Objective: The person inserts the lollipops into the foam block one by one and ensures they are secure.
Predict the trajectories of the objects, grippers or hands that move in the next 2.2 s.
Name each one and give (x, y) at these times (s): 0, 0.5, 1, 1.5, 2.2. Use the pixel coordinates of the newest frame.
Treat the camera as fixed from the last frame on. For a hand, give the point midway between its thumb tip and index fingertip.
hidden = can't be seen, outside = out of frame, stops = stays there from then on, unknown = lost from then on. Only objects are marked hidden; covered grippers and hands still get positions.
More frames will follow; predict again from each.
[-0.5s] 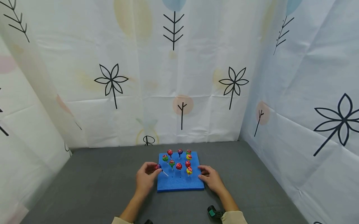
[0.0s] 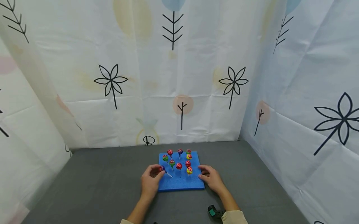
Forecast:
red and purple wrapped lollipop: (162, 169) (166, 169) (170, 168) stops
left hand: (161, 169) (166, 169) (170, 170) (173, 170) (173, 172)

